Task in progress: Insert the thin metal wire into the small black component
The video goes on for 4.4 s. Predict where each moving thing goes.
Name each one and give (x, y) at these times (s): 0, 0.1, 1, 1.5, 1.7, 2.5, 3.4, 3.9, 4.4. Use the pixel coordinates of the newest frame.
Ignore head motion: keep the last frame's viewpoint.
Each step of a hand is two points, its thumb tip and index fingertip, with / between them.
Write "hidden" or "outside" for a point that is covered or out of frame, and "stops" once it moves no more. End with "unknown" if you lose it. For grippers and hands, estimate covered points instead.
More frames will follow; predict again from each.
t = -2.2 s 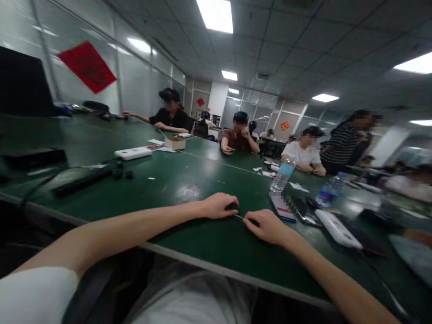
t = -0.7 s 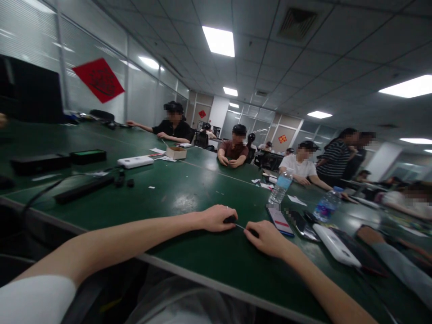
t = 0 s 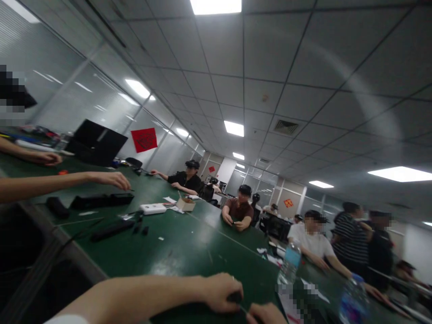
small black component: (234, 297) (236, 299) (235, 290) (235, 288) (235, 285) (230, 278) hidden hidden hidden
thin metal tool with black handle: (255, 319) (254, 319) (254, 307) (246, 300) (244, 296) (236, 286) (243, 260) (248, 262) (238, 268)
left hand: (239, 315)/(243, 303) (239, 314)/(243, 302) (240, 306)/(243, 296) (239, 299)/(242, 290) (238, 295)/(240, 288) (231, 281)/(233, 275) (235, 259)/(238, 252) (240, 260)/(240, 251) (232, 261)/(235, 254)

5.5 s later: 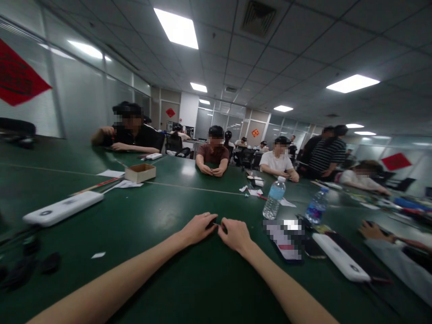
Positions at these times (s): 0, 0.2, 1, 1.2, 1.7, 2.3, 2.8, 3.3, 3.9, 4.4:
small black component: (211, 223) (211, 224) (207, 212) (209, 214) (205, 213) stops
thin metal tool with black handle: (223, 228) (223, 228) (223, 224) (225, 224) (222, 221) stops
left hand: (215, 225)/(221, 217) (214, 226)/(221, 218) (214, 213)/(213, 219) (211, 210)/(211, 221) (207, 205)/(209, 217) stops
right hand: (221, 227)/(223, 229) (222, 228)/(222, 227) (219, 225)/(218, 222) (221, 225)/(219, 222) (221, 223)/(217, 217) stops

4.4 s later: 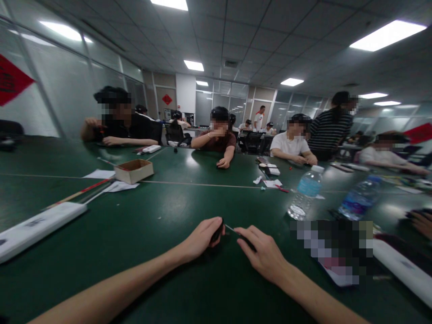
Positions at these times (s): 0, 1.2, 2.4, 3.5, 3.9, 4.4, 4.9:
right hand: (242, 242)/(235, 231) (242, 244)/(235, 236) (242, 244)/(236, 238) stops

